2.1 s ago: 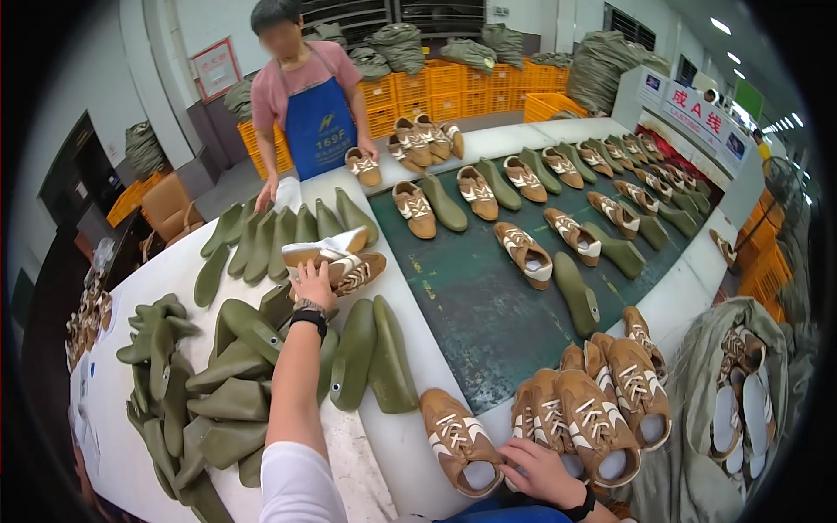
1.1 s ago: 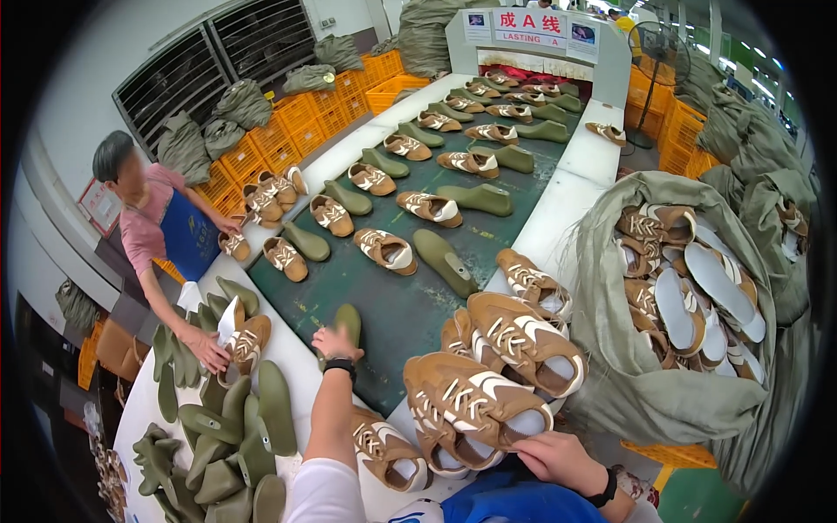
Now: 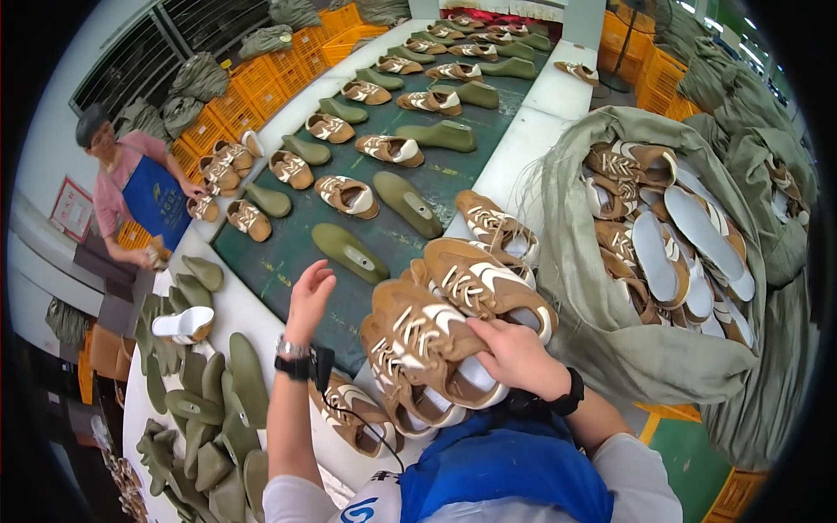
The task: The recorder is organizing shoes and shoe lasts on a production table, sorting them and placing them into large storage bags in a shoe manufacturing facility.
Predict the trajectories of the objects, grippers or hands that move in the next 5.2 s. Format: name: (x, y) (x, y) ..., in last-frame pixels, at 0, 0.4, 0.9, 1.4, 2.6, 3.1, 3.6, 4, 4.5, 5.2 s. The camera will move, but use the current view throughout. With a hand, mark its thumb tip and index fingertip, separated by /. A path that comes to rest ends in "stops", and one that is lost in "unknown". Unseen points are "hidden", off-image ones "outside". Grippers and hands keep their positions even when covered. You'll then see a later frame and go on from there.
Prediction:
brown shoe upper with white stripes: (438, 343) (363, 368) (329, 361) (308, 284) (330, 224) stops
brown shoe upper with white stripes: hidden hidden hidden hidden (696, 298) (534, 229) (322, 381) (384, 373) (389, 357) (407, 299)
green shoe last: (249, 379) (249, 379) (249, 379) (249, 379) (249, 379) (249, 379) (249, 379) (255, 374) (285, 331) (343, 284)
left hand: (333, 279)/(326, 261) (363, 406)/(336, 376) (306, 390)/(298, 374) (292, 290)/(280, 281) (353, 411)/(349, 377) (441, 402)/(416, 347) (340, 405)/(327, 373) (269, 397)/(247, 391) (299, 350)/(278, 329) (339, 341)/(332, 312)
right hand: (482, 353)/(473, 321) (416, 388)/(400, 358) (404, 379)/(393, 351) (547, 342)/(547, 330) (679, 290)/(691, 286) (532, 370)/(536, 364) (407, 444)/(384, 431) (441, 428)/(427, 412) (441, 425)/(436, 402) (417, 393)/(413, 374)

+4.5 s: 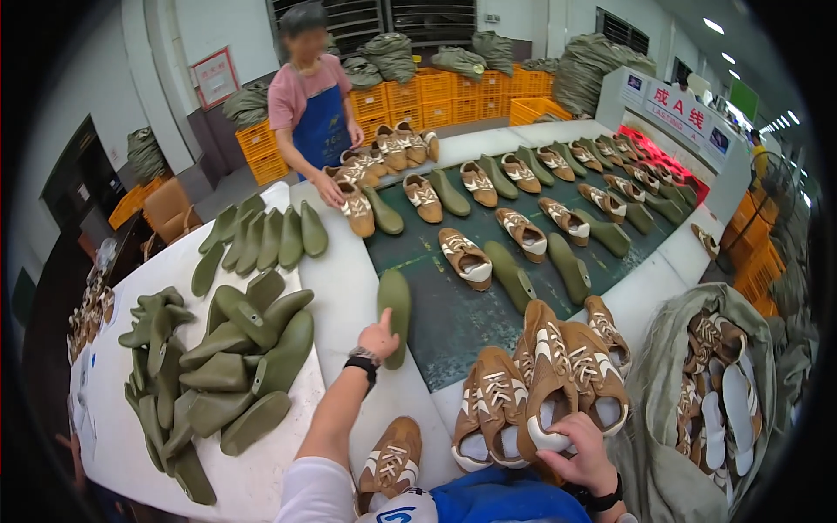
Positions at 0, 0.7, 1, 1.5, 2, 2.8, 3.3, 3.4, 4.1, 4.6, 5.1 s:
brown shoe upper with white stripes: (545, 379) (582, 344) (524, 329) (404, 302) (433, 274) stops
green shoe last: (394, 314) (472, 307) stops
brown shoe upper with white stripes: hidden hidden hidden hidden hidden hidden hidden hidden (731, 364) (618, 425) (598, 400)
left hand: (395, 337)/(386, 307) (459, 350)/(465, 324) (498, 388)/(499, 372) (399, 313)/(395, 307) (447, 321)/(451, 290) (459, 324)/(464, 297) (503, 382)/(517, 351) (505, 389)/(520, 356) (521, 430)/(535, 399) (577, 467)/(586, 422) (586, 415)/(587, 393)
right hand: (539, 453)/(551, 431) (532, 421)/(545, 403) (521, 420)/(516, 409) (673, 417)/(681, 404) (657, 420)/(664, 411) (724, 443)/(731, 444) (731, 381)/(734, 369) (727, 364)/(726, 361) (732, 387)/(734, 381) (596, 501)/(612, 489) (736, 377)/(736, 368)

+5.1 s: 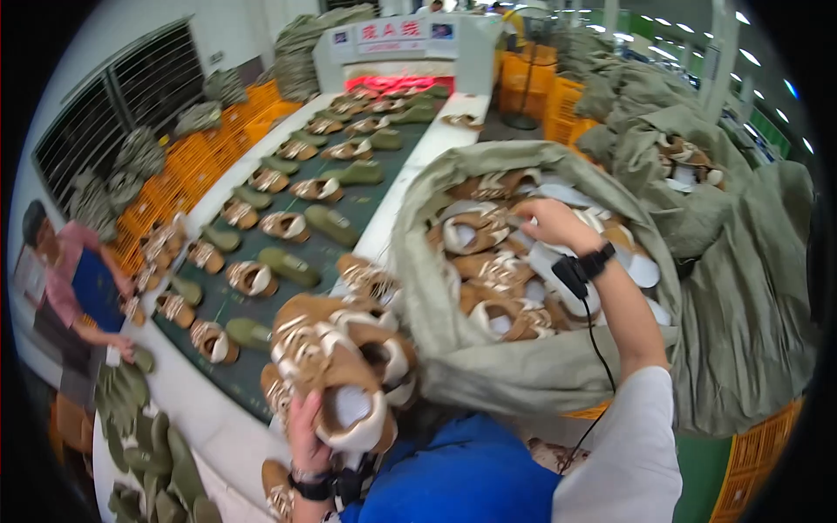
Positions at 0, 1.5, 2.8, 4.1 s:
brown shoe upper with white stripes: (327, 373) (320, 376) (288, 351) (222, 383)
brown shoe upper with white stripes: hidden (537, 235) (357, 321) (280, 387)
large grey-green woven sack: (534, 275) (534, 275) (534, 275) (533, 293)
left hand: (316, 394)/(315, 372) (302, 408)/(303, 385) (314, 411)/(299, 375) (276, 405)/(277, 390)
right hand: (526, 225)/(521, 216) (575, 236)/(573, 239) (401, 429)/(384, 395) (590, 368)/(587, 366)

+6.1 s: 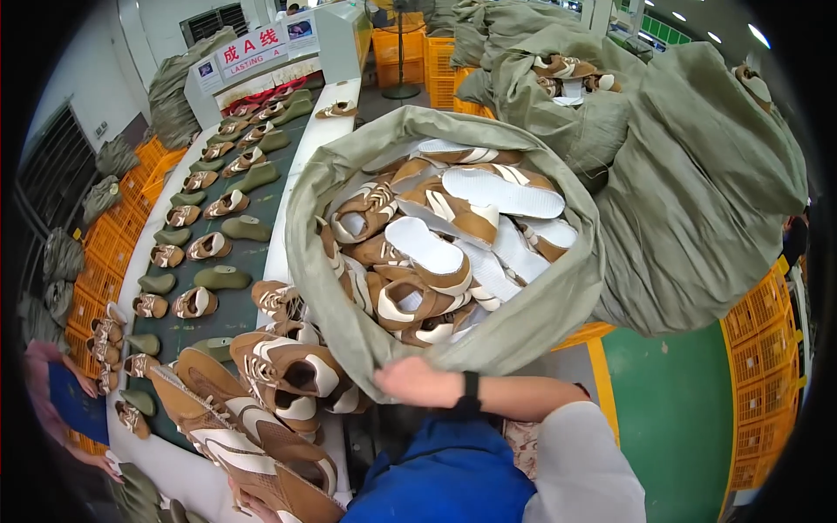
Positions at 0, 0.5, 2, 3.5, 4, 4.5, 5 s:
brown shoe upper with white stripes: (229, 451) (214, 481) (195, 490) (144, 490) stops
brown shoe upper with white stripes: (255, 418) (245, 446) (168, 480) (157, 493) (150, 500) stops
brown shoe upper with white stripes: hidden (334, 235) (260, 448) (268, 435) stops
large grey-green woven sack: (445, 255) (418, 226) stops
green shoe last: hidden hidden outside outside outside outside (220, 509)
left hand: (246, 485)/(238, 471) (222, 492)/(212, 478) (246, 493)/(226, 494) (168, 493)/(158, 488) outside outside outside
right hand: (396, 369)/(395, 359) (318, 238)/(312, 236) (309, 488)/(286, 483) (277, 484)/(264, 475) (302, 498)/(290, 493) (316, 502)/(303, 495) (239, 498)/(217, 492)

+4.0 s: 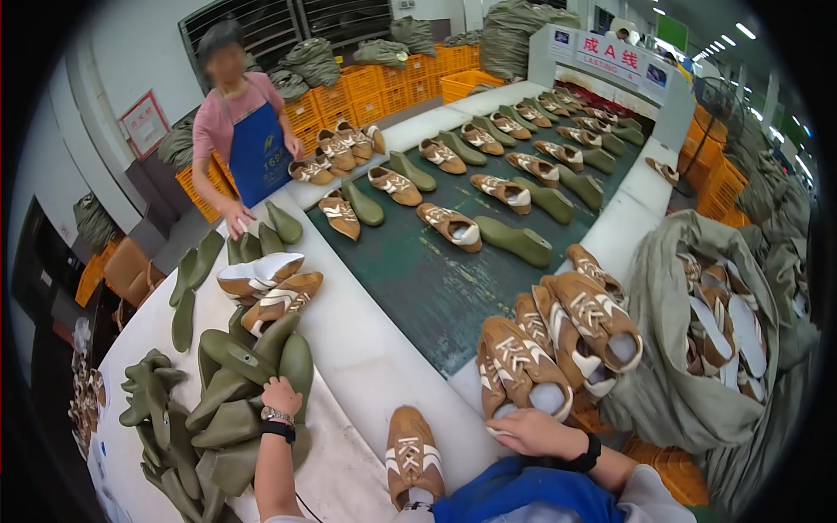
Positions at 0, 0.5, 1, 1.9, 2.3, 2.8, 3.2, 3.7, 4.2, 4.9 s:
green shoe last: (296, 373) (312, 394) (349, 370) (456, 277) (468, 267) stops
brown shoe upper with white stripes: (413, 458) (413, 458) (413, 458) (411, 460) (405, 423) (419, 365) (399, 333) (416, 263) (411, 254) (411, 254)
green shoe last: (298, 448) (298, 448) (298, 448) (298, 448) (298, 448) (298, 448) (298, 448) (298, 448) (296, 478) (348, 472)
left hand: (296, 395)/(280, 382) (310, 403)/(293, 405) (373, 428)/(357, 409) (405, 489)/(389, 471) (397, 445)/(388, 444) (409, 406)/(402, 400) (403, 391)/(387, 383) (323, 492)/(298, 478) (309, 479)/(288, 473) (359, 480)/(329, 462)
right hand: (500, 439)/(491, 427) (513, 451)/(505, 437) (384, 380)/(367, 357) (477, 292)/(478, 288) (489, 277)/(485, 272) (461, 383)/(447, 351) (447, 375)/(432, 363) (443, 278)/(433, 268) (489, 309)/(472, 300) (572, 392)/(556, 381)

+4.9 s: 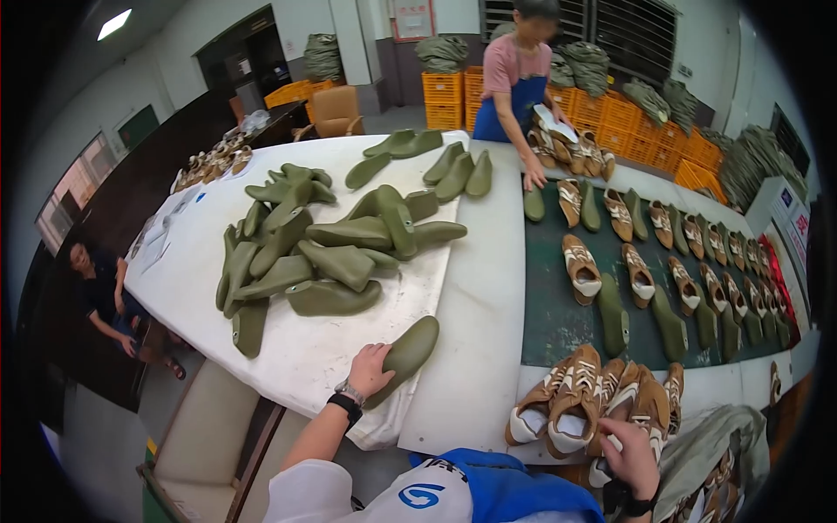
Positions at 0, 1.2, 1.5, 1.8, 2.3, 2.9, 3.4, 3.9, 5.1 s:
green shoe last: (402, 358) (480, 360) stops
green shoe last: (333, 298) (357, 323) (438, 352) (448, 353) stops
green shoe last: (337, 264) (337, 264) (337, 264) (336, 290) (376, 321) (417, 336) stops
green shoe last: (396, 220) (396, 220) (396, 220) (396, 220) (396, 220) (384, 224) (389, 327) (381, 345) (381, 345)
green shoe last: (434, 234) (434, 234) (434, 234) (434, 234) (434, 234) (434, 234) (434, 234) (420, 238) (496, 273)
left hand: (394, 375)/(391, 342) (352, 338)/(334, 342) (436, 365)/(422, 366) (344, 294)/(312, 285) (361, 325)/(376, 329) (391, 238)/(374, 214) (372, 362)/(372, 329) (401, 257)/(416, 230) (408, 215)/(409, 209)
right hand: (602, 444)/(603, 424) (474, 388)/(480, 361) (460, 378)/(477, 357) (465, 376)/(478, 357) (463, 373)/(476, 356) (458, 373)/(472, 357) (465, 375)/(479, 359) (459, 379)/(474, 363) (461, 386)/(475, 368)

